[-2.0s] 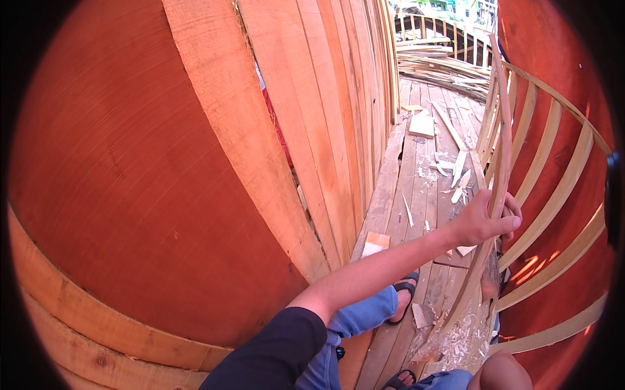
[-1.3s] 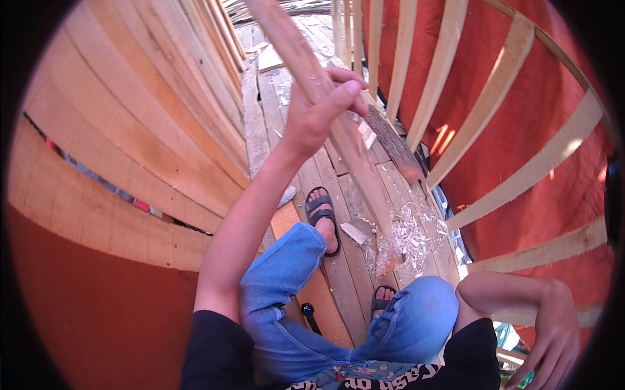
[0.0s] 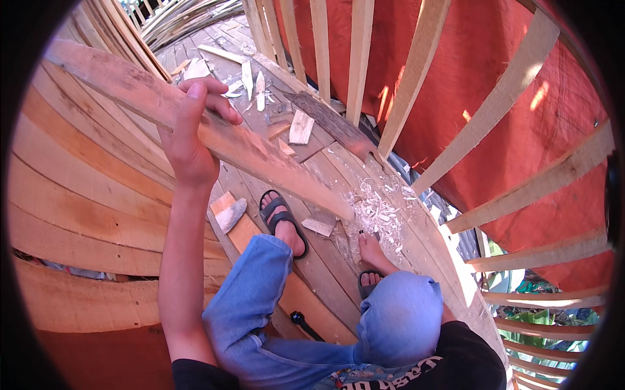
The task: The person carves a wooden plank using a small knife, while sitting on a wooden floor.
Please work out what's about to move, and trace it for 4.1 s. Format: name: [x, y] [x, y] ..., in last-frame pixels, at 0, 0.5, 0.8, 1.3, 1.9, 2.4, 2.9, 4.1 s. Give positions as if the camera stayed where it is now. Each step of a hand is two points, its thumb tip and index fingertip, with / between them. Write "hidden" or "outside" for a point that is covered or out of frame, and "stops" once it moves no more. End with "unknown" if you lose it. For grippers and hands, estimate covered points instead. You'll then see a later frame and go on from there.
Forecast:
long tapered wooden plank: [229, 143] [236, 142] [231, 142] [233, 138] [239, 136] [253, 139] stops
carving knife: [361, 228] [363, 227] [359, 226] [357, 224] [360, 222] [372, 221] [366, 221] [369, 226]
left hand: [189, 88]/[218, 85] [194, 86]/[224, 85] [190, 85]/[219, 84] [196, 71]/[217, 83] [197, 64]/[209, 85] [204, 56]/[215, 74] [197, 65]/[205, 77] [203, 67]/[216, 85]
right hand: [360, 233]/[361, 240] [360, 231]/[362, 236] [358, 233]/[360, 240] [358, 238]/[358, 246] [361, 235]/[362, 242] [375, 235]/[375, 243] [366, 235]/[367, 239] [369, 241]/[373, 248]

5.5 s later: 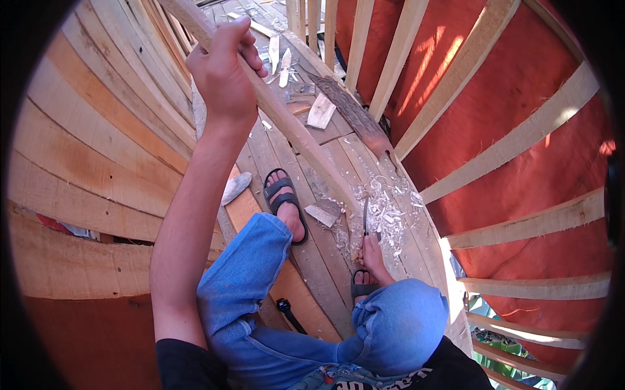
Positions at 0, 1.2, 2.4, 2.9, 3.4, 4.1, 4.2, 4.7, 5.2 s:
long tapered wooden plank: [268, 103] [279, 132] [296, 207] [306, 215] [312, 221] [319, 235] [316, 236] [322, 237] [318, 239]
carving knife: [365, 220] [357, 225] [353, 225] [355, 225] [361, 225] [363, 225] [361, 223] [363, 227] [362, 229]
left hand: [240, 20]/[250, 42] [192, 48]/[212, 61] [154, 220]/[168, 206] [164, 255]/[174, 232] [182, 298]/[180, 259] [226, 338]/[198, 304] [227, 337]/[194, 310] [224, 360]/[213, 315] [232, 340]/[200, 317]

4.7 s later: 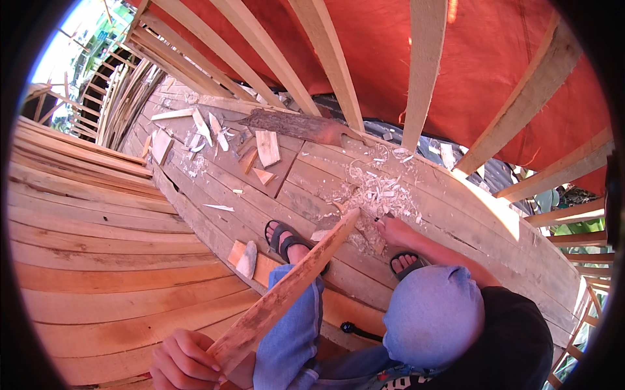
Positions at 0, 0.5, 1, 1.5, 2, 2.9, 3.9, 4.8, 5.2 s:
long tapered wooden plank: [264, 314] [265, 315] [268, 314] [275, 316] [279, 318] [267, 311] [240, 298] [229, 295] [227, 297]
left hand: outside outside outside outside outside outside [160, 373]/[155, 354] [143, 352]/[146, 339] [140, 348]/[144, 335]

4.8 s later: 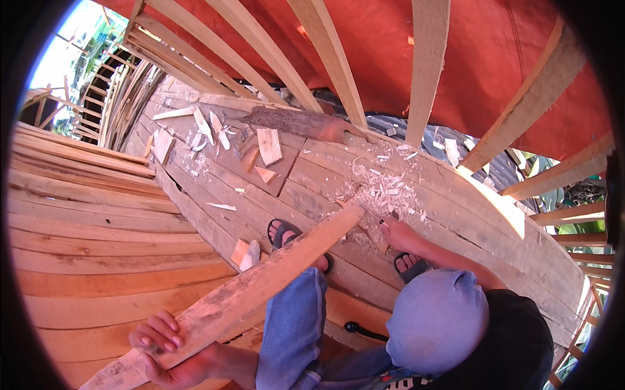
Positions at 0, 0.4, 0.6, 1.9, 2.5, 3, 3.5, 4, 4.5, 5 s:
left hand: [145, 358]/[148, 345] [142, 353]/[146, 341] [142, 354]/[146, 341] [130, 343]/[141, 334] [129, 339]/[144, 334] [127, 338]/[143, 333] [140, 352]/[149, 342] [142, 357]/[148, 347] stops

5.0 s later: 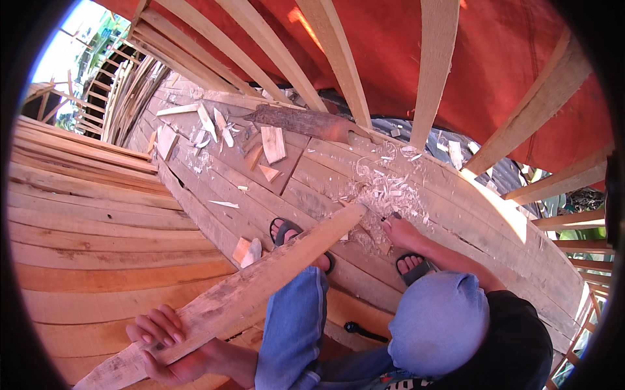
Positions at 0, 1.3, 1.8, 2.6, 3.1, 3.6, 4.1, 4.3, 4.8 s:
long tapered wooden plank: [229, 297] [231, 298] [220, 296] [213, 268] [210, 263] [212, 270] [269, 284] [293, 297] [303, 302]
carving knife: [377, 215] [374, 218] [373, 213] [378, 207] [383, 190] [375, 214] [373, 212] [367, 212] [364, 211]
left hand: [143, 355]/[149, 343] [147, 354]/[154, 341] [135, 358]/[137, 320] [152, 298]/[149, 258] [150, 271]/[159, 253] [158, 283]/[162, 255] [214, 338]/[214, 303] [249, 374]/[237, 326] [267, 388]/[249, 338]
right hand: [382, 225]/[389, 230] [381, 229]/[385, 226] [379, 224]/[385, 224] [386, 216]/[390, 220] [393, 208]/[394, 218] [380, 223]/[384, 225] [378, 220]/[383, 221] [374, 221]/[379, 223] [371, 217]/[377, 221]

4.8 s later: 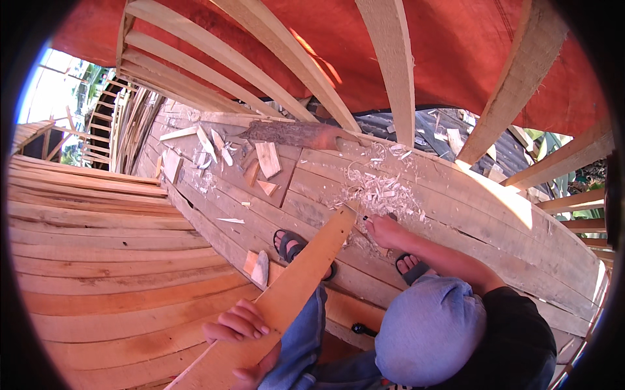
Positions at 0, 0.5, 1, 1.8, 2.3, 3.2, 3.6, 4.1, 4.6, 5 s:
left hand: [242, 378]/[234, 338] [228, 378]/[228, 339] [218, 373]/[219, 336] [230, 376]/[226, 341] [243, 381]/[231, 343] outside/[242, 351] outside/[243, 354] outside/[244, 353] outside/[244, 351] [257, 384]/[240, 350]
right hand: [367, 221]/[374, 223] [376, 233]/[380, 230] [375, 231]/[380, 229] [371, 231]/[378, 231] [369, 229]/[377, 230] [374, 226]/[381, 225] stops

